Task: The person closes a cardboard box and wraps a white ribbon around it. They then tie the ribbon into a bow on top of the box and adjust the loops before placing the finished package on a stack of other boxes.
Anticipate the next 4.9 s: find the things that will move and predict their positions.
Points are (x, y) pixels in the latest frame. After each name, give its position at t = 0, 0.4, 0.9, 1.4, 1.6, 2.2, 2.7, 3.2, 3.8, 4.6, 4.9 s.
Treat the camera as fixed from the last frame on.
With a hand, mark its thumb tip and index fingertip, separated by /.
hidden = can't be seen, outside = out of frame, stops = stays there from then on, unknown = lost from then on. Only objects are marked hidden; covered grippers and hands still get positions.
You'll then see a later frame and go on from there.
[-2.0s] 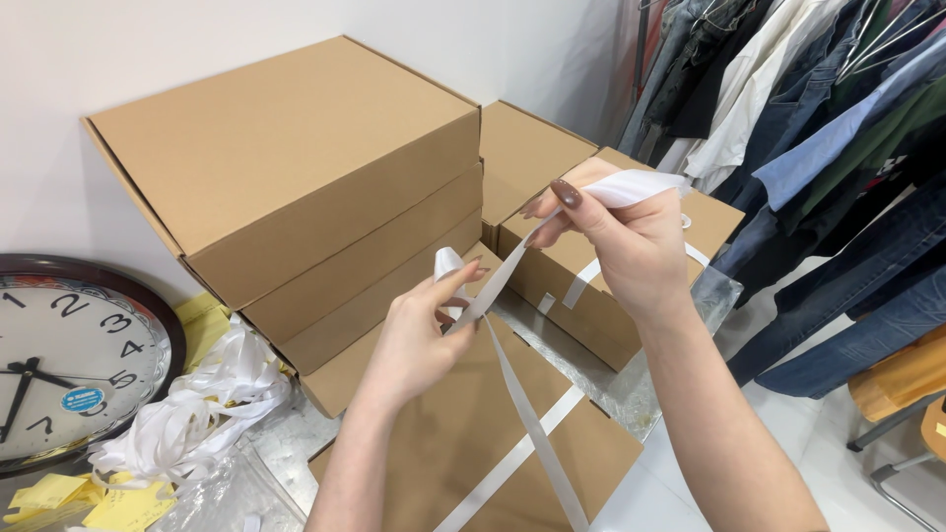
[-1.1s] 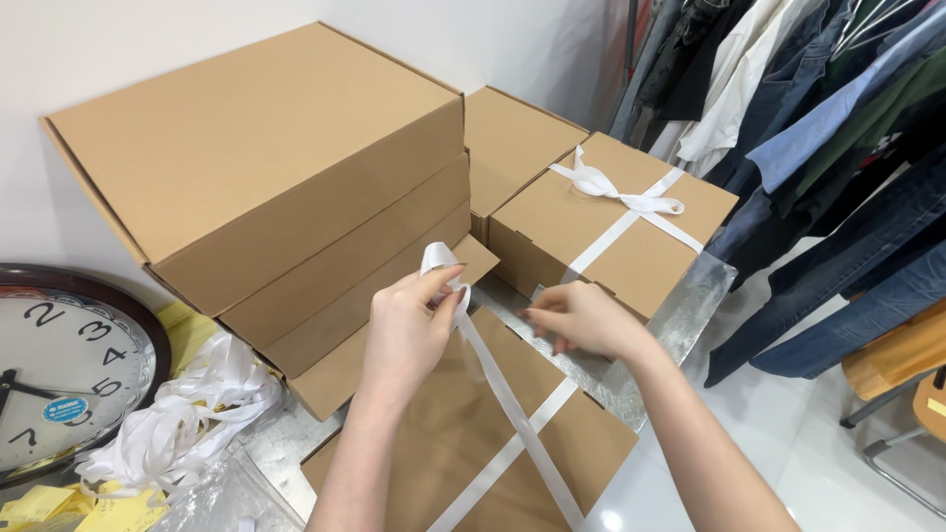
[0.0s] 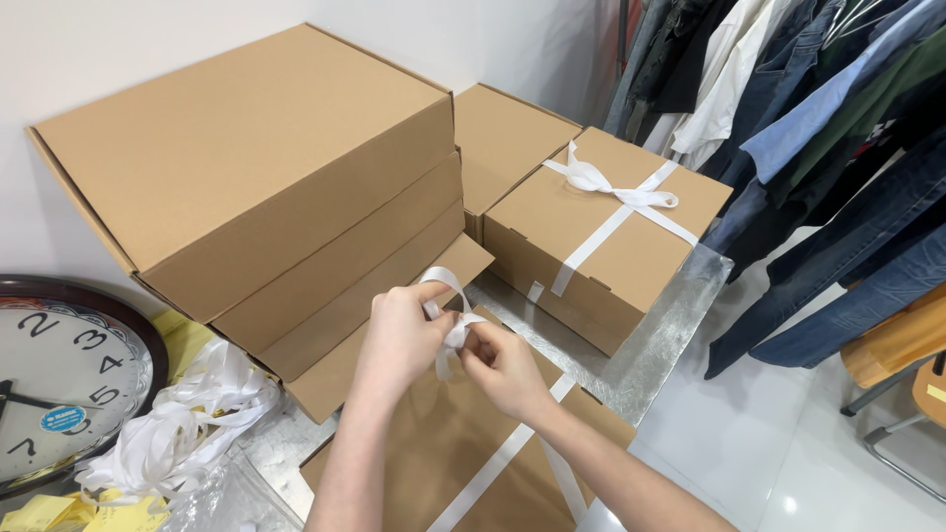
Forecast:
white ribbon: (460, 328) (463, 333) (479, 357) (497, 394) (488, 405) (485, 436) (492, 442) (494, 437) (426, 440) (436, 430) (434, 422)
left hand: (446, 322)/(452, 295) (450, 327)/(458, 301) (427, 323)/(445, 312) (377, 388)/(371, 407) (367, 409)/(354, 446) (341, 438)/(321, 466) (344, 436)/(338, 446) (346, 429)/(335, 461) (324, 439)/(353, 430) (216, 456)/(216, 449) (394, 472)/(386, 402)
right hand: (465, 354)/(463, 360) (459, 341)/(456, 349) (500, 373)/(514, 396) (629, 407)/(653, 429) (626, 420)/(647, 442) (617, 453)/(641, 477) (622, 463)/(648, 486) (634, 434)/(649, 457) (426, 442)/(429, 443) (429, 440)/(433, 451) (432, 434)/(430, 441)

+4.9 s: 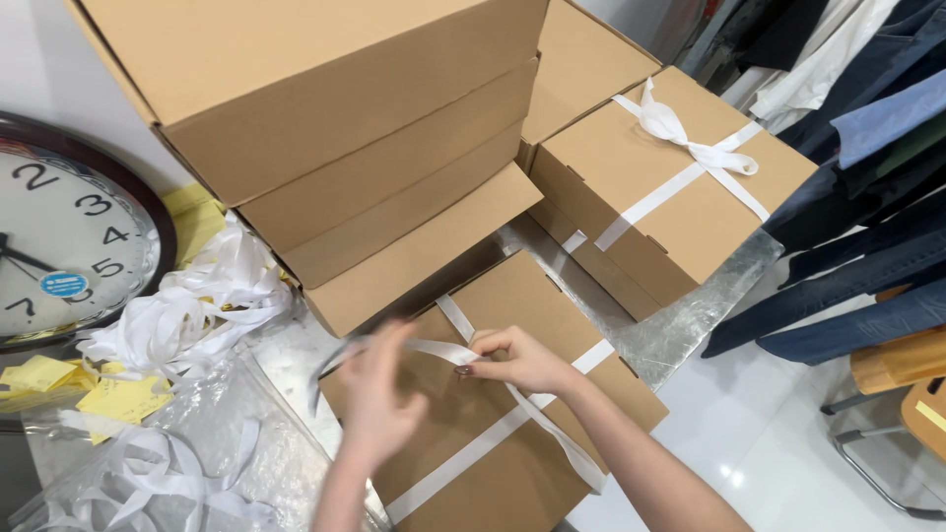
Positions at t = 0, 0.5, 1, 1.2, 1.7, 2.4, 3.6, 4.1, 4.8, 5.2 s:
white ribbon: (467, 358) (493, 349) (516, 356) (523, 372) (523, 382) (522, 385) (545, 384) (539, 372) stops
left hand: (415, 400)/(416, 328) (497, 377)/(505, 361) (522, 358)/(524, 369) (518, 350)/(530, 370) (515, 347)/(532, 367) (510, 345)/(529, 361) (529, 354)/(536, 385) (536, 358)/(552, 383) (528, 351)/(548, 375) (523, 351)/(547, 366)
right hand: (464, 370)/(459, 376) (492, 352)/(484, 354) (540, 358)/(533, 340) (576, 411)/(592, 401) (570, 451)/(583, 445) (564, 446)/(573, 456) (570, 319)/(570, 339) (579, 260)/(545, 257) (548, 359)/(520, 351) (556, 351)/(569, 379)

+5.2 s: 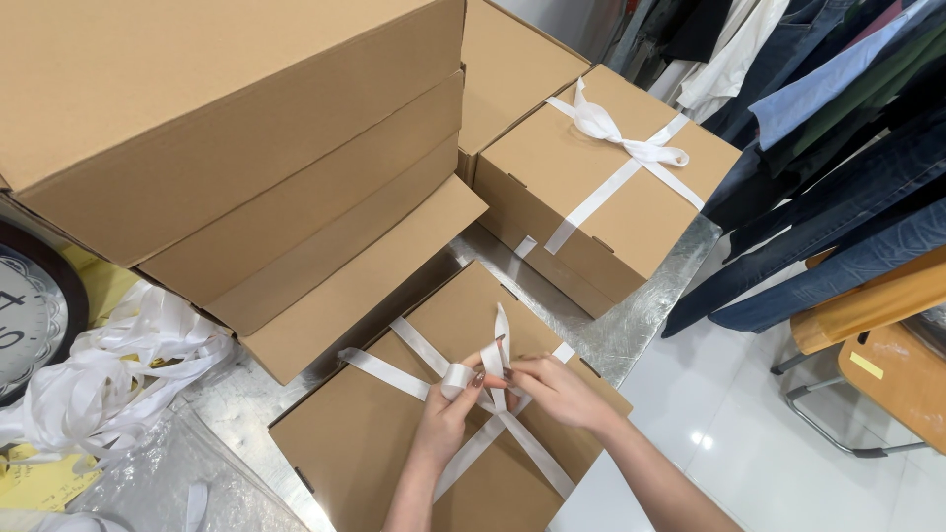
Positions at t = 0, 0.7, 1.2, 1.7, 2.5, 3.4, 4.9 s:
white ribbon: (495, 392) (497, 394) (493, 396) (486, 401) (476, 399) (468, 395) (469, 392)
left hand: (481, 377)/(507, 389) (481, 374)/(501, 385) (464, 357)/(470, 382) (449, 356)/(458, 358) (444, 357)/(450, 357) (451, 360)/(453, 385) (453, 373)/(476, 377)
right hand: (515, 372)/(531, 399) (496, 386)/(480, 391) (511, 404)/(497, 415) (501, 442)/(500, 458) (494, 440)/(491, 455) (486, 400)/(479, 401) (483, 382)/(453, 382)

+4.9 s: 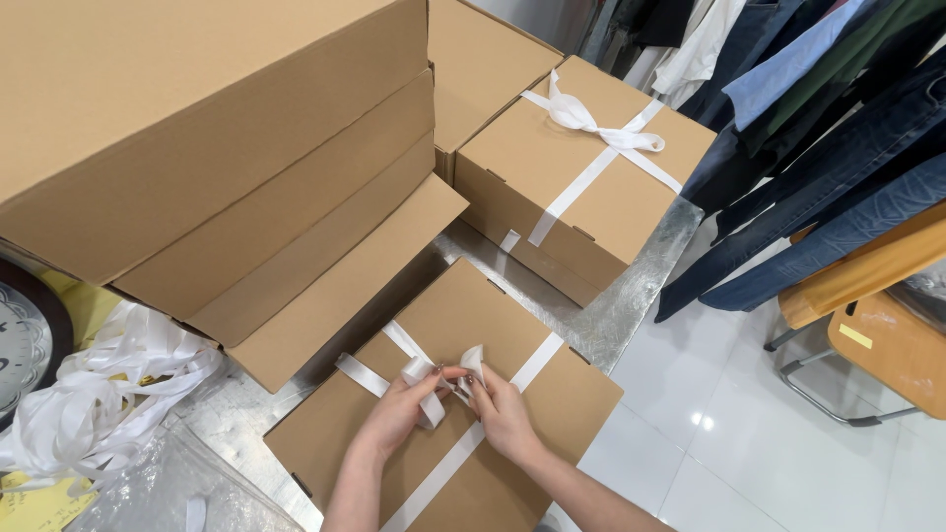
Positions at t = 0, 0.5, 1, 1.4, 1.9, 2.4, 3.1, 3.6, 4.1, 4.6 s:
white ribbon: (460, 389) (457, 385) (470, 387) (474, 387) (474, 387) (474, 385) (471, 392) (467, 397) (466, 387) (482, 394)
left hand: (442, 370)/(466, 373) (455, 376)/(474, 379) (438, 379)/(459, 382) (443, 380)/(449, 383) (464, 387)/(450, 396) (459, 384)/(451, 391) (466, 396)/(440, 401) (458, 393)/(444, 400) (460, 373)/(428, 392) (442, 362)/(430, 376)
right hand: (473, 377)/(444, 379) (474, 384)/(456, 392) (473, 390)/(485, 402) (465, 396)/(477, 381) (485, 369)/(491, 394) (479, 363)/(485, 388) (476, 367)/(472, 374) (457, 405)/(480, 401) (477, 391)/(483, 409) (507, 412)/(520, 429)

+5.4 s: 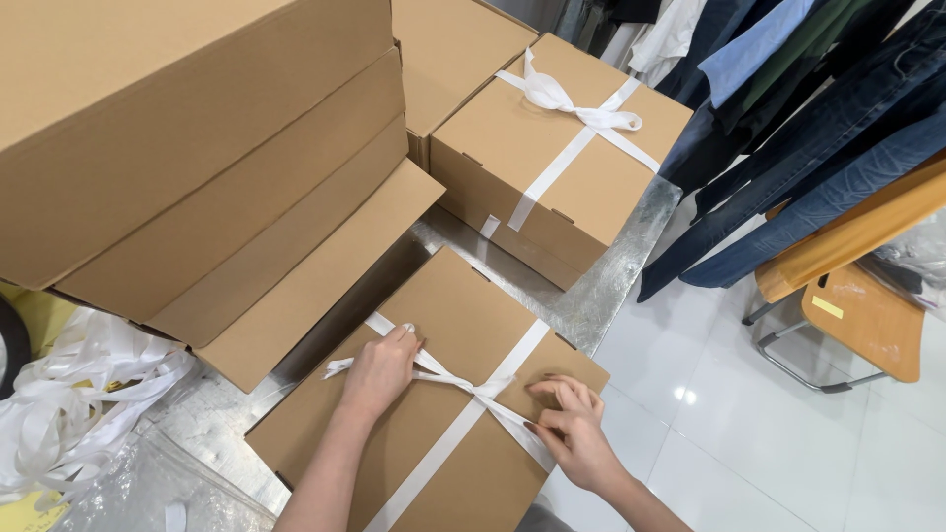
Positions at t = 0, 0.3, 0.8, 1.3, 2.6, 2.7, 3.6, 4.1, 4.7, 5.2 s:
left hand: (415, 344)/(403, 356) (415, 354)/(400, 356) (371, 380)/(369, 391) (451, 308)/(442, 280) (458, 395)/(459, 369) (457, 396)/(458, 368) (474, 402)/(484, 377) stops
right hand: (535, 423)/(547, 445) (537, 423)/(547, 436) (495, 409)/(521, 413) (507, 393)/(518, 408) (516, 375)/(528, 392) (517, 375)/(527, 390) (511, 372)/(531, 389) (514, 373)/(531, 390) (520, 374)/(532, 390) (545, 356)/(554, 374)

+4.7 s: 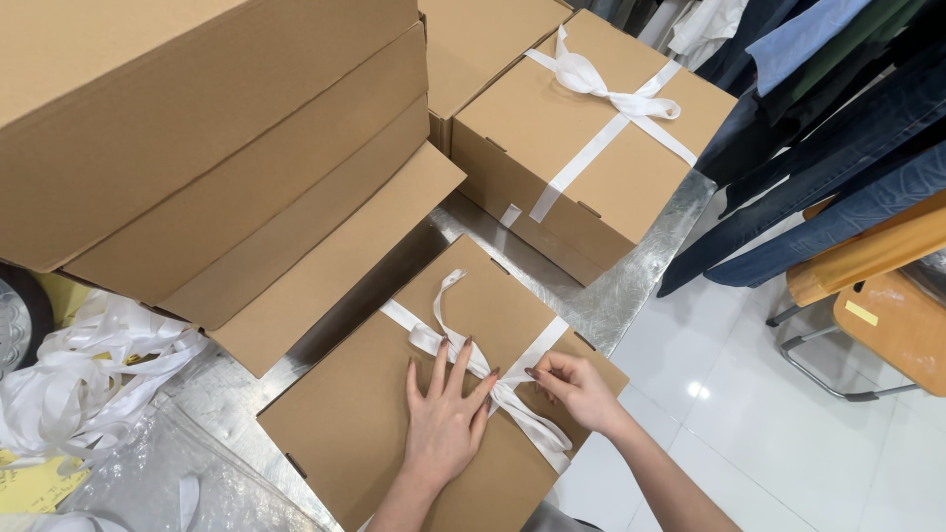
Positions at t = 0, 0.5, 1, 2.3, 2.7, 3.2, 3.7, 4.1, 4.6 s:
left hand: (482, 400)/(495, 378) (484, 398)/(494, 376) (484, 400)/(493, 371) (494, 443)/(490, 459) (478, 456)/(473, 470) (488, 428)/(468, 417) (511, 402)/(513, 378) (507, 412)/(514, 373) (515, 407)/(514, 380)
right hand: (534, 372)/(546, 390) (562, 356)/(570, 375) (577, 349)/(584, 346) (517, 390)/(536, 400) (541, 386)/(552, 397) (545, 386)/(556, 397) (549, 393)/(566, 399) (576, 374)/(584, 376) (510, 368)/(495, 357)

